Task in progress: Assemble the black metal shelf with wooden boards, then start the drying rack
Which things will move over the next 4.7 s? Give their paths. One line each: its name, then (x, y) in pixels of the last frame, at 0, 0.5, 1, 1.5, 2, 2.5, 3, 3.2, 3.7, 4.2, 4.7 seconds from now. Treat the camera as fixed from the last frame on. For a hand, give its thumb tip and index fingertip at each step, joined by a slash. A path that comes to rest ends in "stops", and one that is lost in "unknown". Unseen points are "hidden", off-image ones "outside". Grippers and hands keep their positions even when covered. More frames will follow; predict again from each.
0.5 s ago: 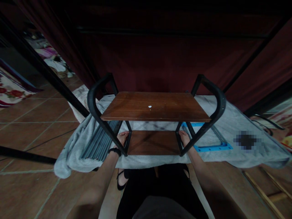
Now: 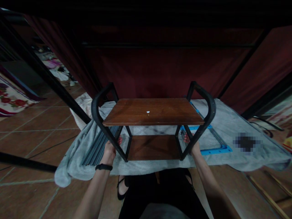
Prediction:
left hand: (120, 137)/(119, 137) (99, 125)/(100, 126) (96, 121)/(96, 123) (96, 122)/(95, 125) (96, 123)/(96, 126) (97, 120)/(95, 122) (95, 122)/(95, 124) (95, 121)/(95, 123) (95, 119)/(95, 121) (109, 101)/(113, 104) unknown
right hand: (187, 133)/(187, 136) (213, 121)/(205, 125) (213, 122)/(207, 127) (212, 119)/(208, 126) (212, 119)/(207, 126) (212, 121)/(208, 128) (212, 118)/(208, 126) (212, 121)/(208, 126) (210, 114)/(206, 121) (193, 103)/(191, 105) (191, 97)/(189, 103)

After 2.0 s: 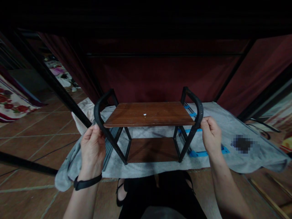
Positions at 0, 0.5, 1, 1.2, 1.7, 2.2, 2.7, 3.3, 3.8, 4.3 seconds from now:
left hand: (99, 125)/(98, 128) (100, 122)/(98, 124) (98, 124)/(98, 126) (98, 123)/(98, 125) (98, 121)/(97, 123) (111, 105)/(114, 108) unknown
right hand: (202, 120)/(200, 126) (203, 121)/(201, 128) (203, 119)/(200, 126) (203, 122)/(200, 126) (201, 116)/(199, 122) (187, 106)/(186, 108) (185, 100)/(184, 106) (185, 99)/(185, 106) (185, 100)/(185, 107) (185, 101)/(184, 106)

